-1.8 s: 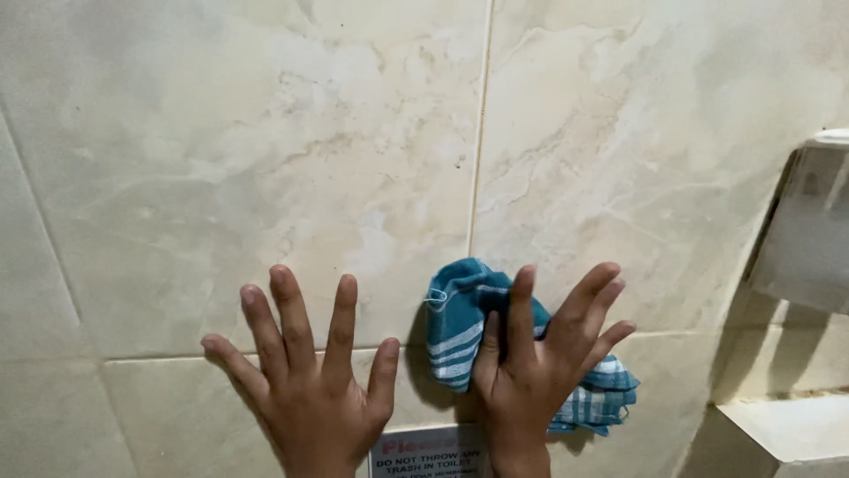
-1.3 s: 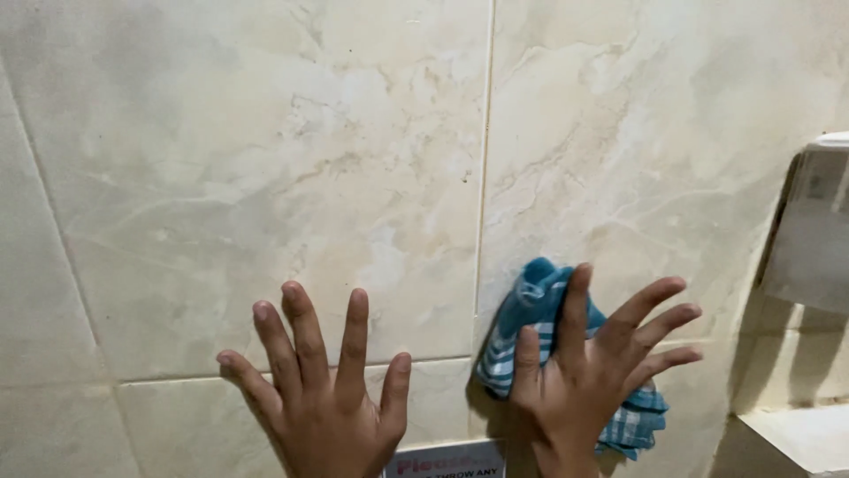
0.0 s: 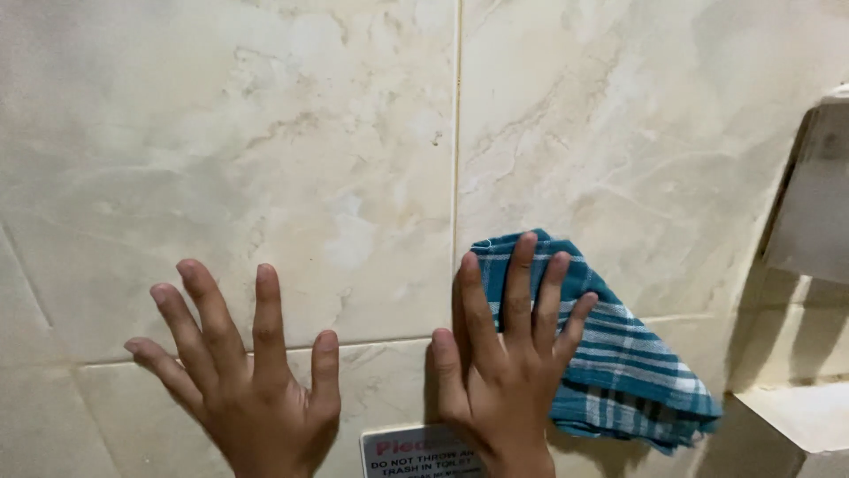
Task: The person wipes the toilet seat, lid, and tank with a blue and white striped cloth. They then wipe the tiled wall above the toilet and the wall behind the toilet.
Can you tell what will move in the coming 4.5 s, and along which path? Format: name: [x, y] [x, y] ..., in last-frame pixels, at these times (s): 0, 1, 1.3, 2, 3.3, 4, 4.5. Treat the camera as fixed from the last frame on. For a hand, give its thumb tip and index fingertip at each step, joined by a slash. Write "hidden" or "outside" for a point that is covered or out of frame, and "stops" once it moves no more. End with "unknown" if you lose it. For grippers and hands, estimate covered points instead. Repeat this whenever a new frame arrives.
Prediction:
blue and white striped cloth: [584, 345] [628, 337] [540, 359] [601, 350] [552, 364] [595, 356] [592, 353]
left hand: [327, 329]/[267, 267] [331, 333]/[275, 270] [331, 338]/[278, 273] [382, 362]/[346, 296] [394, 354]/[349, 271] [395, 346]/[365, 278] [391, 345]/[361, 281]
right hand: [457, 324]/[487, 254] [526, 315]/[634, 238] [415, 358]/[481, 269] [546, 302]/[621, 246] [475, 322]/[575, 253] [512, 307]/[604, 247] [508, 307]/[595, 247]

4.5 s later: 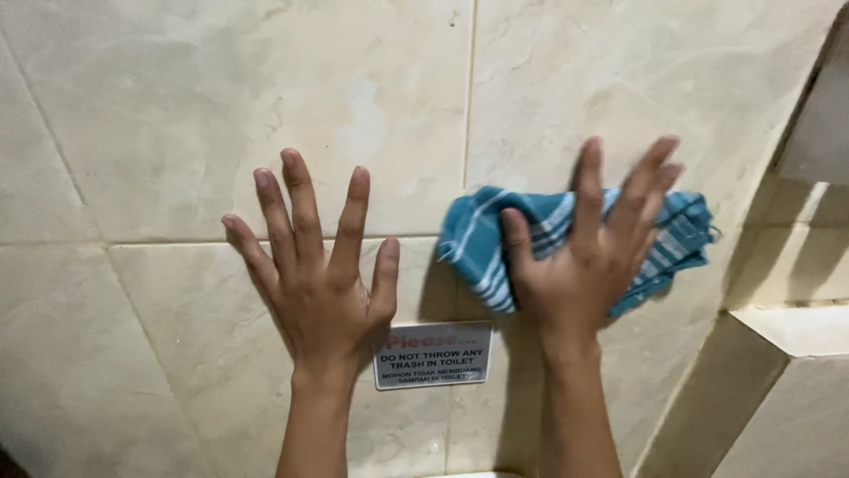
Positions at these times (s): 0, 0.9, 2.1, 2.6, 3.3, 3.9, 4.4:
blue and white striped cloth: [577, 247] [527, 275] [561, 230] [542, 259] [570, 233] [610, 215] [613, 212]
left hand: [392, 238]/[364, 171] [348, 230]/[309, 164] [347, 233]/[310, 168] [349, 234]/[310, 170] [349, 229]/[310, 168] [343, 237]/[303, 173] [344, 236]/[305, 170]
right hand: [502, 208]/[588, 146] [457, 256]/[513, 180] [491, 213]/[552, 131] [467, 257]/[500, 181] [480, 233]/[540, 146] [548, 188]/[627, 125] [544, 192]/[617, 125]

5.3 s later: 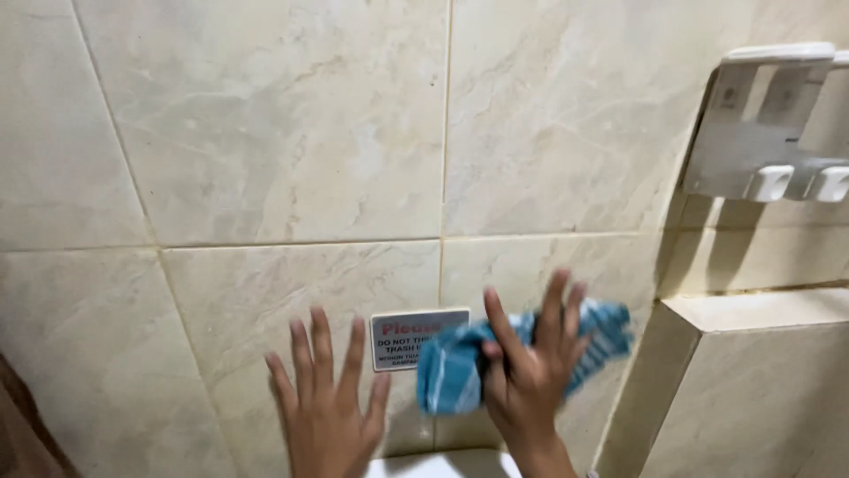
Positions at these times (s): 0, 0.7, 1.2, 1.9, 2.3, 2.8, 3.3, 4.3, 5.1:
blue and white striped cloth: [521, 356] outside outside outside outside outside outside outside outside
left hand: [383, 376]/[354, 320] outside/[376, 464] outside/[381, 468] outside/[381, 470] outside/[380, 468] outside/[378, 466] outside/[373, 469] outside/[377, 455] outside/[371, 445]
right hand: [492, 335]/[483, 296] outside/[442, 461] outside/[457, 473] outside/[474, 462] outside/[469, 460] outside/[476, 465] outside/[470, 457] outside/[477, 453] outside/[499, 446]

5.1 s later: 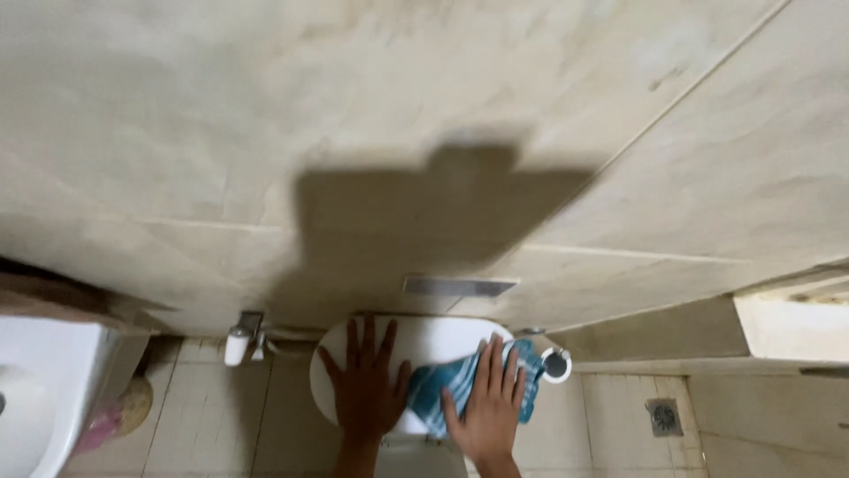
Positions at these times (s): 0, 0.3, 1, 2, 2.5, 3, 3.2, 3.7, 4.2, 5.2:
blue and white striped cloth: [474, 385] [474, 366] [480, 389] [459, 396] [479, 402] [454, 399] [464, 404] [437, 399] [481, 391] [437, 402]
left hand: [406, 363]/[390, 321] [409, 364]/[391, 320] [404, 366]/[391, 325] [392, 374]/[381, 332] [393, 373]/[382, 331] [392, 373]/[382, 331] [392, 373]/[382, 332] [387, 373]/[378, 332] stops
right hand: [450, 384]/[497, 344] [448, 361]/[499, 332] [459, 406]/[477, 348] [448, 366]/[489, 333] [461, 373]/[495, 332] [427, 385]/[462, 333] [432, 409]/[457, 350] [411, 389]/[444, 335] [454, 365]/[495, 329] [409, 398]/[442, 343]

